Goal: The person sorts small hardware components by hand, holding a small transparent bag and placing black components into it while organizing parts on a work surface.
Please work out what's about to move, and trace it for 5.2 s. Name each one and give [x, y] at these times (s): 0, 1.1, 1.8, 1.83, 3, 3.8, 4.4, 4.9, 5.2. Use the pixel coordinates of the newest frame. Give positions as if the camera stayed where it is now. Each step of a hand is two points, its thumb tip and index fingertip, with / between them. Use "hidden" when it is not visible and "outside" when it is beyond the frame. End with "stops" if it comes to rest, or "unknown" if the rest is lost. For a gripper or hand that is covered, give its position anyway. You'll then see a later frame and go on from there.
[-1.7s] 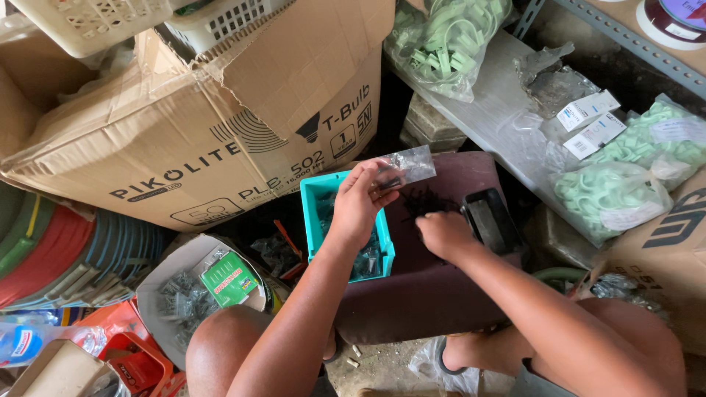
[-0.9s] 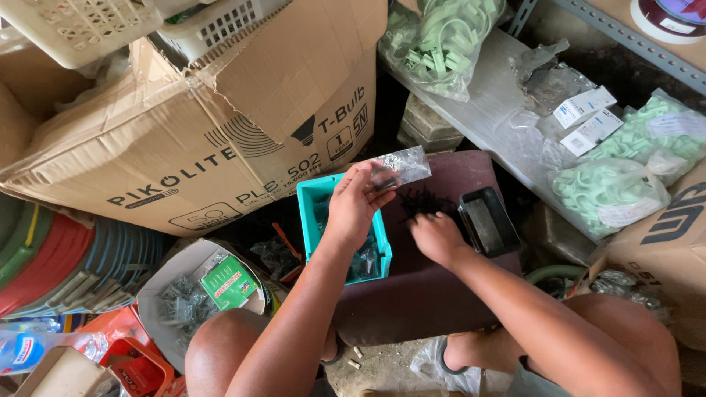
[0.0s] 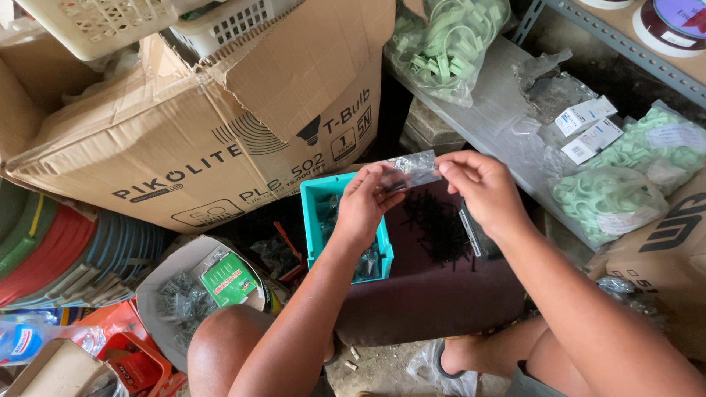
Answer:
right hand: [444, 165]/[439, 157] [431, 181]/[435, 177] [427, 246]/[427, 247] [426, 244]/[426, 243] [427, 177]/[423, 166] [422, 197]/[420, 182] [443, 168]/[441, 164] [422, 231]/[421, 231] [423, 234]/[420, 232]

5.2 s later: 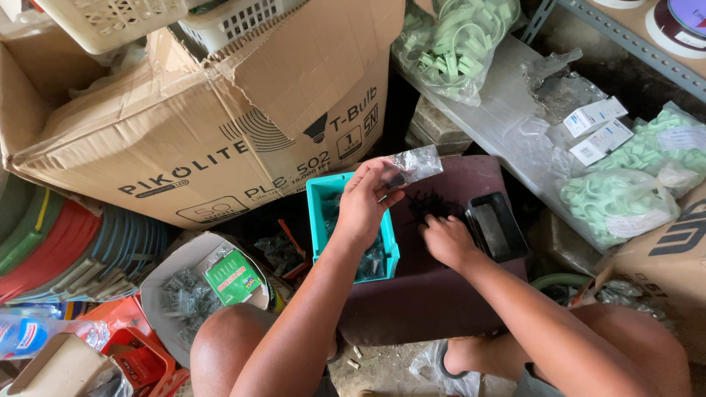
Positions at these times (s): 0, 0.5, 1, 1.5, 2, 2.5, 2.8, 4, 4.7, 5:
small transparent plastic bag: [413, 167] [409, 165] [413, 169] [419, 176] [419, 175] [414, 173] [409, 166] [410, 171] [416, 178] [417, 181]
small black screw: hidden [429, 197] [450, 158] hidden hidden hidden hidden hidden hidden hidden
left hand: [380, 165]/[386, 164] [376, 164]/[384, 164] [380, 166]/[388, 167] [392, 173]/[398, 171] [389, 171]/[397, 171] [384, 170]/[392, 171] [379, 167]/[386, 167] [381, 169]/[388, 171] [391, 174]/[397, 173] [391, 175]/[397, 172]
right hand: [429, 234]/[425, 232] [436, 200]/[432, 196] [463, 162]/[463, 155] [445, 169]/[434, 168] [440, 188]/[434, 176] [439, 181]/[439, 175] [440, 210]/[438, 208] [460, 165]/[463, 158] [433, 176]/[424, 170] [425, 190]/[419, 174]

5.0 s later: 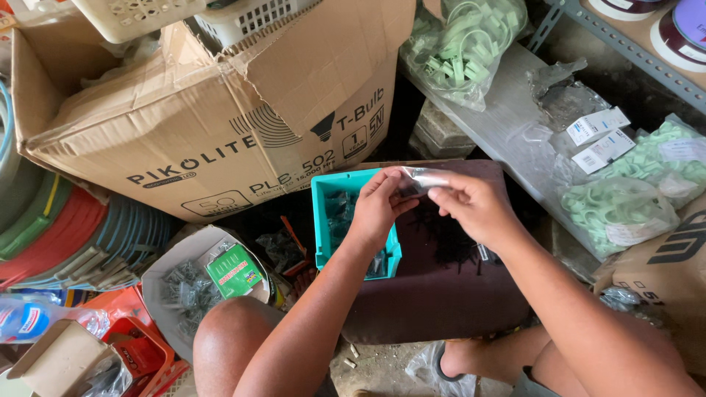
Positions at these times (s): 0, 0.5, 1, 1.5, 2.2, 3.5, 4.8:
small transparent plastic bag: [422, 181] [415, 170] [418, 168] [415, 167] [424, 175] [418, 169] [423, 177]
left hand: [397, 174]/[402, 172] [385, 167]/[392, 165] [386, 166]/[393, 165] [385, 166]/[392, 163] [394, 175]/[401, 171] [389, 167]/[393, 166] [397, 174]/[404, 172]
right hand: [431, 190]/[425, 174] [436, 218]/[440, 224] [438, 260]/[444, 262] [454, 182]/[447, 174] [452, 174]/[448, 168] [434, 250]/[435, 254] [428, 183]/[421, 168]

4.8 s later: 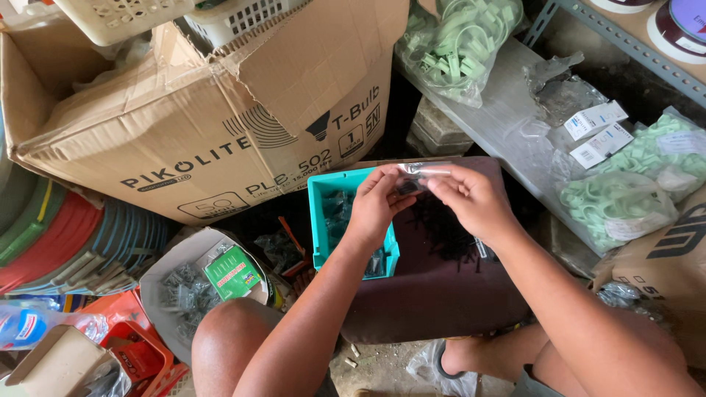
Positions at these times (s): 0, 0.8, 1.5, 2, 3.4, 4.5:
small black screw: hidden hidden [418, 212] [456, 155] hidden hidden
left hand: [393, 173]/[400, 170] [381, 166]/[390, 166] stops
right hand: [423, 181]/[417, 166] [437, 217]/[435, 218] [423, 216]/[417, 208] [470, 166]/[472, 153] [434, 204]/[433, 204] [436, 218]/[432, 223]

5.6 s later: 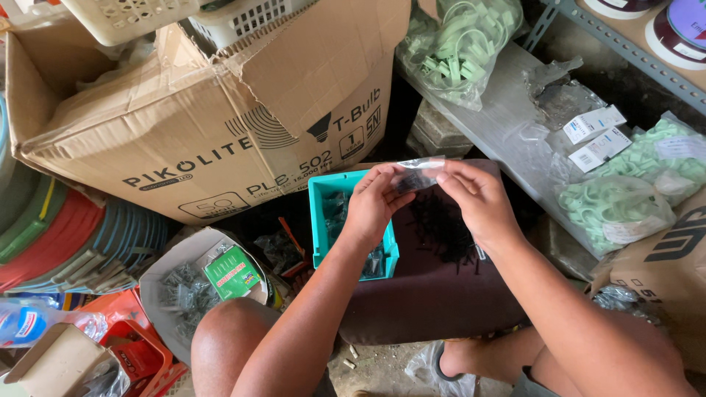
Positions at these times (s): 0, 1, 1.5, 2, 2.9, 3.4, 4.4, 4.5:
small black screw: hidden hidden hidden hidden hidden hidden [442, 164] [468, 146]
left hand: [389, 170]/[399, 169] [383, 166]/[392, 166] [382, 165]/[391, 164] [381, 165]/[389, 165] [393, 173]/[401, 170] [383, 164]/[390, 168] stops
right hand: [430, 173]/[432, 161] [426, 232]/[425, 234] [426, 230]/[427, 227] [466, 165]/[467, 152] [428, 192]/[421, 179] [427, 212]/[423, 213] [445, 168]/[447, 161] [470, 155]/[475, 145]

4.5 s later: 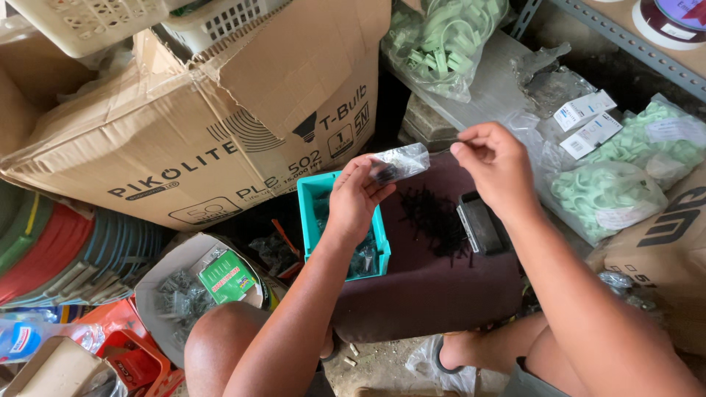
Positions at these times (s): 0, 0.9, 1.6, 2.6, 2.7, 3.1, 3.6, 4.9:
left hand: [366, 162]/[372, 161] [378, 166]/[386, 166] [367, 162]/[376, 161] [367, 163]/[377, 161] [371, 163]/[380, 162] [378, 166]/[388, 164] [366, 163]/[376, 161] [364, 161]/[374, 159]
right hand: [453, 149]/[457, 138] [404, 180]/[397, 162] [430, 224]/[428, 230] [448, 156]/[451, 145] [440, 162]/[438, 150] [407, 181]/[403, 164] [447, 160]/[438, 154] [454, 157]/[450, 150]

